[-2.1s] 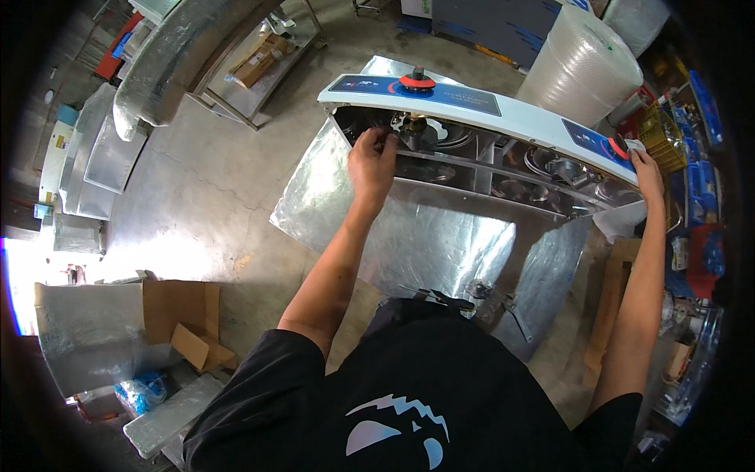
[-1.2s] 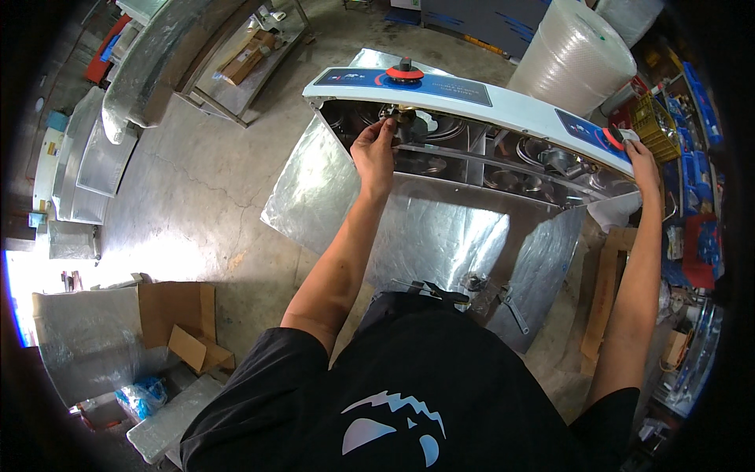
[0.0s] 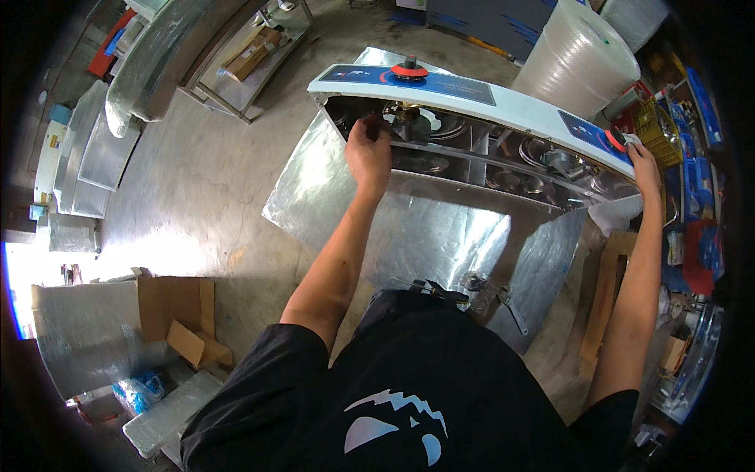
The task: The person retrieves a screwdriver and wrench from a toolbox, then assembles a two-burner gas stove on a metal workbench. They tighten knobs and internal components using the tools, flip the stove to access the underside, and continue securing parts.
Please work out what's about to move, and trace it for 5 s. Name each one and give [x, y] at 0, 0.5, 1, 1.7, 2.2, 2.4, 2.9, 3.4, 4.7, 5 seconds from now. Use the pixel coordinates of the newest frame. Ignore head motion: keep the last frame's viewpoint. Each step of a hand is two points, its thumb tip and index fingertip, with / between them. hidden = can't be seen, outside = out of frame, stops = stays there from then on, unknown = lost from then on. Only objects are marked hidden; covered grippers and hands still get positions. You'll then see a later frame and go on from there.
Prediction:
left hand: [383, 128]/[377, 119] [388, 122]/[376, 108] [382, 104]/[386, 94] [385, 105]/[390, 93] [387, 102]/[393, 89] [383, 104]/[392, 90] [382, 107]/[389, 89] [385, 105]/[390, 89] [386, 138]/[389, 136] [386, 137]/[389, 139]

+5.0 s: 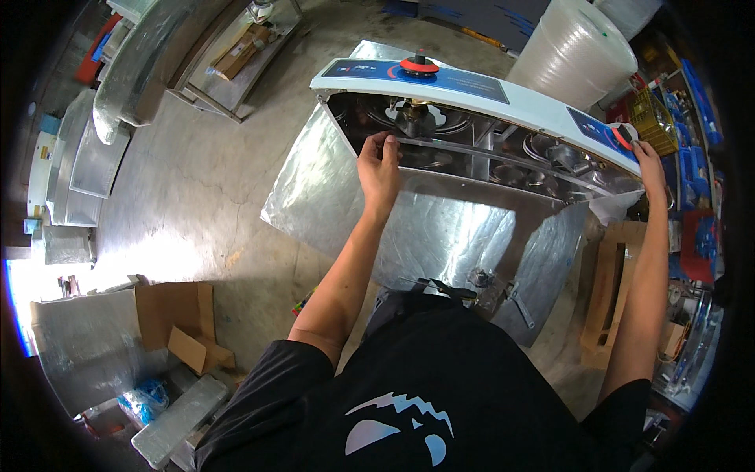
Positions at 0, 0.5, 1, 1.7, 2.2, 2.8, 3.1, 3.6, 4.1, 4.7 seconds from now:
two-burner gas stove: [484, 137] [483, 139] [482, 138] [481, 137] [480, 138] [476, 137] [484, 133] [499, 137] [496, 129] [492, 132]
left hand: [391, 135]/[394, 136] [399, 114]/[396, 115] [404, 127]/[395, 115] [413, 125]/[406, 122] [409, 124]/[406, 123] [409, 129]/[399, 130] [488, 170]/[481, 169] [570, 173]/[564, 143] [551, 201]/[548, 178] [361, 210]/[359, 204]
right hand: [636, 142]/[634, 142] [634, 141]/[634, 141] [633, 139]/[635, 139] [633, 139]/[635, 138] [634, 139]/[634, 138] [631, 138]/[632, 138] [625, 138]/[629, 138] [622, 133]/[624, 133] [619, 130]/[621, 130] [629, 139]/[629, 144]

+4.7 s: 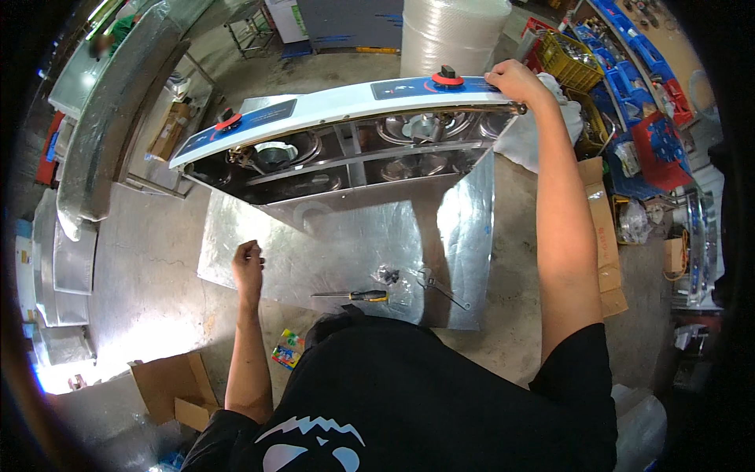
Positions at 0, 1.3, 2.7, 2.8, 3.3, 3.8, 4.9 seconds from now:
small clear plastic bag of black parts: [387, 275] [387, 275] [371, 263] [370, 263] [346, 276] [294, 272] [283, 266]
left hand: [256, 246]/[256, 242] [226, 187]/[214, 183] [365, 261]/[365, 262] [360, 260]/[360, 262] [338, 277]/[335, 272] [285, 271]/[285, 262] [277, 269]/[278, 265]
right hand: [484, 77]/[492, 82] [497, 163]/[513, 145] [388, 259]/[384, 262] [385, 256]/[381, 260] [356, 277]/[359, 281] [309, 273]/[311, 278] [286, 264]/[284, 269]

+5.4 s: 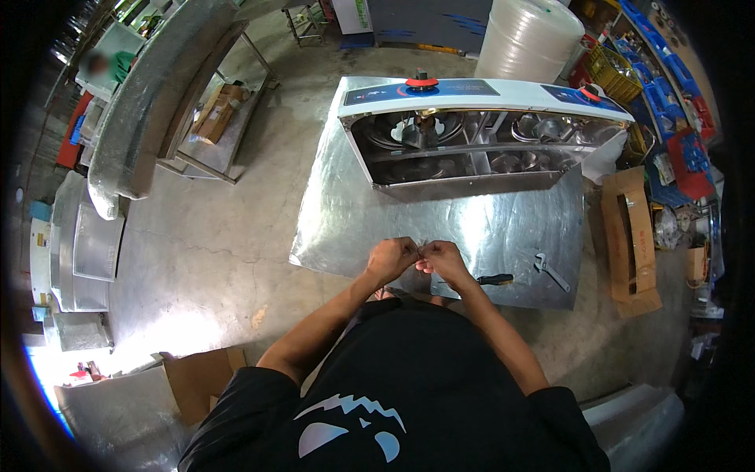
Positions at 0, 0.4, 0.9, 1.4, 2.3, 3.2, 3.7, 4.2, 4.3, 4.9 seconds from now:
black and yellow screwdriver: [486, 280] [486, 280] [486, 280] [486, 280] [486, 280] [476, 255] [421, 258] [401, 259] [400, 259] [397, 236]
small clear plastic bag of black parts: [421, 251] [418, 249] [412, 236] [430, 233] [457, 242] stops
black rubber foot: hidden hidden hidden hidden [418, 234] [396, 202] [376, 204] [358, 198] [355, 198] [366, 165]
left hand: [417, 255]/[412, 252] [417, 250]/[416, 251] [402, 230]/[396, 230] [411, 232]/[409, 229] [417, 234]/[416, 234] [384, 196]/[402, 200] [371, 194]/[390, 196] [351, 195]/[369, 191] [349, 195]/[367, 191] [364, 165]/[375, 166]
right hand: [422, 249]/[418, 255] [419, 246]/[422, 249] [423, 244]/[426, 244] [441, 236]/[437, 233] [460, 245]/[461, 238] [491, 275]/[495, 261] [425, 280]/[436, 265] [405, 280]/[412, 271] [404, 280]/[406, 273] [397, 264]/[408, 242]

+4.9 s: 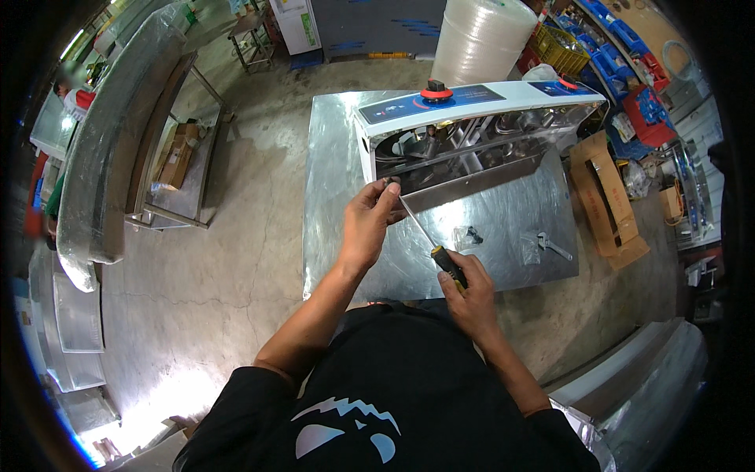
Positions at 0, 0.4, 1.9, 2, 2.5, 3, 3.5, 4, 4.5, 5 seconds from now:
black and yellow screwdriver: [435, 249] [427, 228] [424, 213] [425, 213] [419, 218] [422, 217] [423, 215] [418, 215] stops
black rubber foot: [392, 184] [387, 159] [379, 146] stops
left hand: [393, 185]/[398, 184] [391, 158]/[359, 150] [383, 144]/[371, 123] [383, 143]/[370, 124] [391, 154]/[369, 127] [394, 155]/[371, 128] [396, 152]/[370, 127] [396, 151]/[370, 128] [393, 152]/[368, 128] [387, 147]/[367, 127]
right hand: [444, 276]/[451, 253] [432, 262]/[441, 231] [434, 239]/[435, 230] [433, 239]/[437, 232] [431, 238]/[422, 243] [435, 233]/[424, 244] [440, 232]/[425, 239] [430, 241]/[425, 236] [437, 234]/[420, 240] [429, 237]/[410, 238]

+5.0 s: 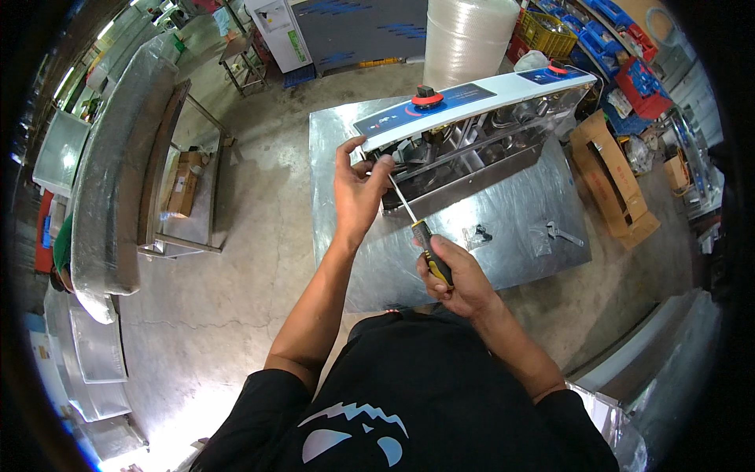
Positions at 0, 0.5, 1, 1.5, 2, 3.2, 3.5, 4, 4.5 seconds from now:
black and yellow screwdriver: [418, 223] [419, 221] [415, 224] [412, 226] [415, 228] [417, 225] [414, 224] [418, 219] [455, 256]
left hand: [385, 159]/[364, 141] [372, 153]/[363, 141] [374, 153]/[365, 141] [372, 155]/[371, 136] [371, 156]/[370, 135] [371, 157]/[369, 137] [371, 155]/[370, 135] [370, 156]/[370, 137] [364, 157]/[349, 137]
right hand: [435, 243]/[417, 245] [438, 236]/[425, 243] [433, 238]/[419, 246] [422, 246]/[425, 227] [420, 248]/[427, 230] [418, 243]/[425, 229] [419, 238]/[417, 234] [430, 217]/[408, 229] [462, 256]/[449, 262]

